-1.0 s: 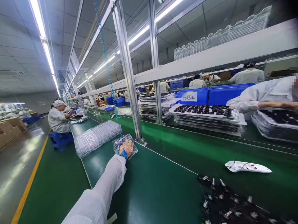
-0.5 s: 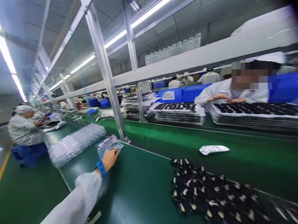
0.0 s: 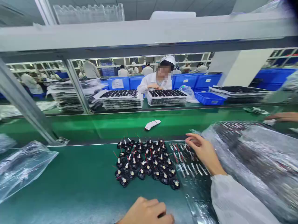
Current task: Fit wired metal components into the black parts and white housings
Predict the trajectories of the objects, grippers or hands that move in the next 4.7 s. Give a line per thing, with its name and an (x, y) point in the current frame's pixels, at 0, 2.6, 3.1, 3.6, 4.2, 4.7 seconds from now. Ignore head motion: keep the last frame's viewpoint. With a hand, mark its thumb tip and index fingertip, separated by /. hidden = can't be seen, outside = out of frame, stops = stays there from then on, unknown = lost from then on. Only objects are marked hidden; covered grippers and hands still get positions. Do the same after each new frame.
wired metal component: hidden hidden hidden (171, 210) (174, 216) (170, 215)

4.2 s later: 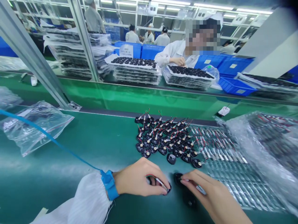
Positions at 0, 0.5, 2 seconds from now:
black part with wired metal component: (166, 187) (166, 188) (157, 174)
wired metal component: (199, 189) (193, 186) hidden
left hand: (169, 193)/(172, 192) (162, 187)/(169, 191) (156, 179)/(159, 176)
right hand: (183, 180)/(180, 183) (174, 176)/(177, 182) (190, 172)/(182, 166)

